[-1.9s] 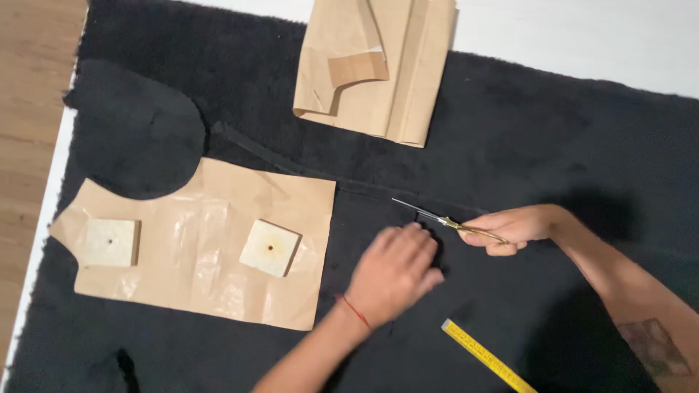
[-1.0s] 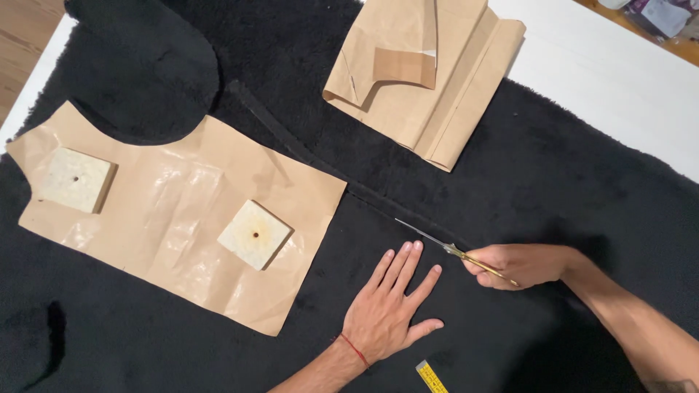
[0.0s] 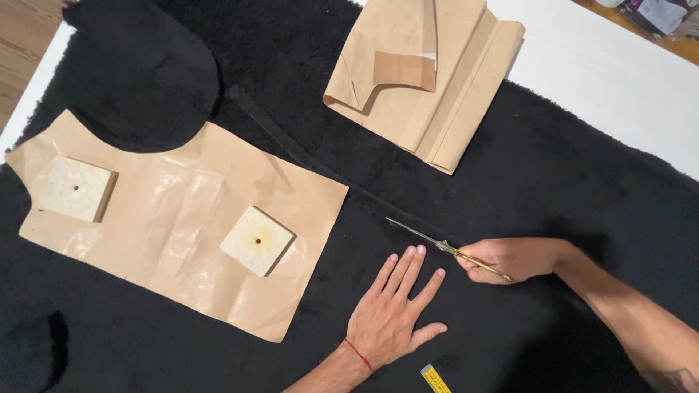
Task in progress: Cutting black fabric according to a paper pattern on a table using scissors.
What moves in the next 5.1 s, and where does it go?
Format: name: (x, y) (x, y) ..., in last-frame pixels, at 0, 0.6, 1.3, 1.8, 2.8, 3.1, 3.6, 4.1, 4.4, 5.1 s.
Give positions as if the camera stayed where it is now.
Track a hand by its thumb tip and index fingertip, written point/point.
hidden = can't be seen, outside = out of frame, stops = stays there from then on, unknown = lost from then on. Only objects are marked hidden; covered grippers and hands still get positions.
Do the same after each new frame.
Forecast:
gold-handled scissors: (447, 248) (451, 247) (452, 245) (444, 243) (454, 248) (443, 243) (441, 241) (496, 211) (511, 231) (421, 265)
left hand: (448, 331)/(440, 271) (446, 331)/(439, 272) (445, 330)/(438, 271) (445, 330)/(438, 272) (399, 236)/(379, 222) (399, 237)/(380, 221) (399, 240)/(379, 217) (401, 237)/(390, 228) (408, 245)/(410, 215) (415, 245)/(419, 235)
right hand: (467, 281)/(475, 277) (477, 282)/(484, 273) (476, 275)/(485, 273) (464, 274)/(472, 274) (477, 276)/(484, 277) (462, 270)/(473, 269) (469, 278)/(476, 266) (511, 255)/(506, 251) (502, 275)/(507, 276) (434, 289)/(410, 311)

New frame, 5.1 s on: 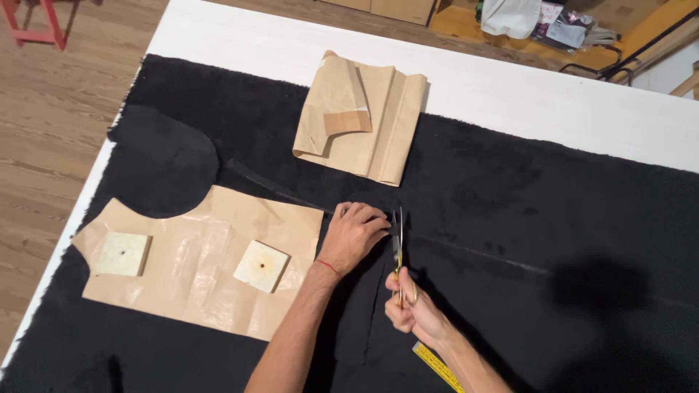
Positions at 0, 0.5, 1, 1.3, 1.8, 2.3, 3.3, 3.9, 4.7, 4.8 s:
gold-handled scissors: (399, 257) (394, 254) (422, 292) (404, 326) (409, 367) outside stops
narrow black fabric strip: (295, 198) (301, 195) (285, 172) (292, 166) (166, 178) outside outside outside outside outside
square cream pattern weight: (262, 266) (262, 266) (262, 266) (262, 266) (262, 266) (262, 266) (228, 286) (179, 377) hidden hidden
left hand: (384, 235)/(385, 226) (384, 238)/(383, 231) (268, 164)/(259, 152) (291, 182)/(279, 155) (118, 183)/(133, 200) outside outside outside outside outside
right hand: (408, 267)/(396, 293) (408, 260)/(396, 288) (431, 300)/(420, 323) (393, 351)/(401, 356) outside/(427, 380) (323, 249)/(343, 221) (208, 305)/(224, 258) (140, 353)/(169, 326) outside outside

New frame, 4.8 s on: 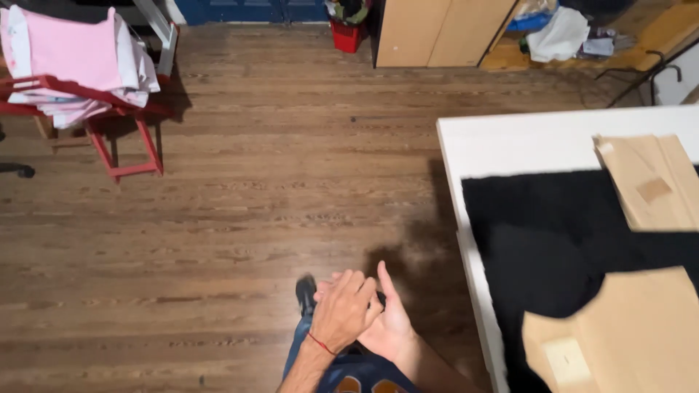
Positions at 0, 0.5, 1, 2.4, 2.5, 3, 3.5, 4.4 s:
narrow black fabric strip: (379, 298) (365, 148) hidden hidden hidden hidden hidden hidden
left hand: (376, 300)/(367, 297) (373, 175)/(369, 164) (384, 122)/(383, 113) (303, 160)/(304, 158) (298, 169)/(304, 164) (337, 200)/(341, 197) (481, 344)/(516, 338) outside/(585, 375)
right hand: (382, 266)/(332, 281) (374, 153)/(365, 154) (384, 124)/(374, 124) (390, 214)/(383, 210) (375, 233)/(369, 228) (335, 346)/(336, 335) outside outside/(644, 392)

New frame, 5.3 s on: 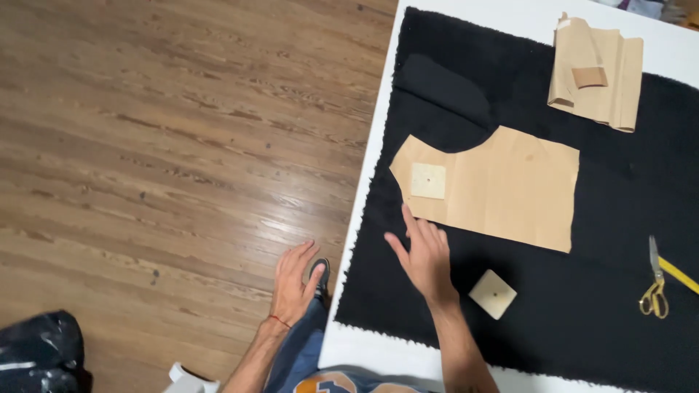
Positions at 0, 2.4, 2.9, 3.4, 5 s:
left hand: (321, 268)/(315, 248) (368, 317)/(362, 297) (368, 319)/(363, 299) (367, 321)/(362, 302) (376, 317)/(372, 300)

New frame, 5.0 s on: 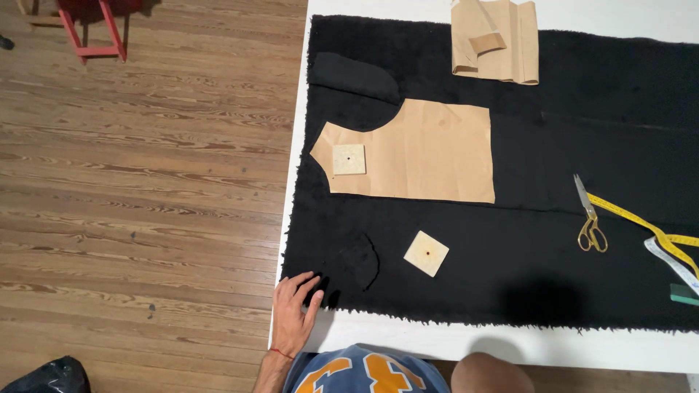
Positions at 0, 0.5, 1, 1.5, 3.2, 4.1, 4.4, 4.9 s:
right hand: (438, 286)/(434, 271) (491, 320)/(488, 292) outside/(459, 383) (389, 283)/(392, 244) (385, 223)/(402, 204) (384, 223)/(401, 205) (384, 223)/(400, 204) (379, 220)/(378, 211)

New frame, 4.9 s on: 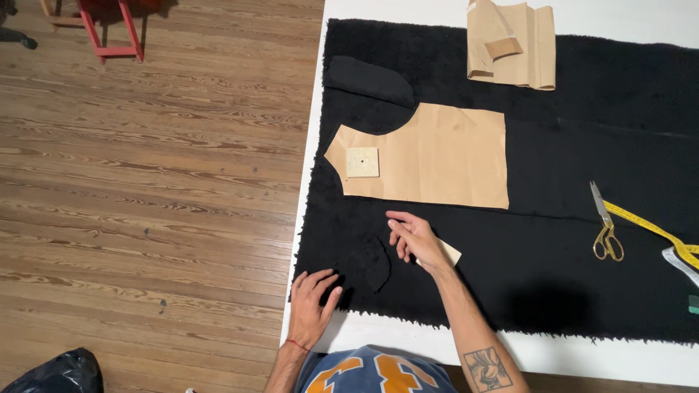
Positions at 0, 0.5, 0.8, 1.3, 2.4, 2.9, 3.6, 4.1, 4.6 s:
square cream pattern weight: (363, 162) (363, 162) (363, 162) (363, 162) (525, 251) (531, 265) stops
left hand: (339, 289)/(334, 276) (369, 242)/(366, 229) (370, 242)/(363, 220) (369, 249)/(363, 230) (361, 164)/(353, 145) (349, 163)/(338, 139) (389, 186)/(386, 168) (401, 200)/(402, 181) (404, 198)/(402, 178)
right hand: (392, 222)/(391, 213) (413, 173)/(407, 165) (396, 229)/(409, 206) (369, 195)/(372, 182) (510, 262)/(536, 232) (436, 233)/(447, 206) (552, 229)/(559, 222) (604, 259)/(617, 250) (606, 256)/(638, 249)

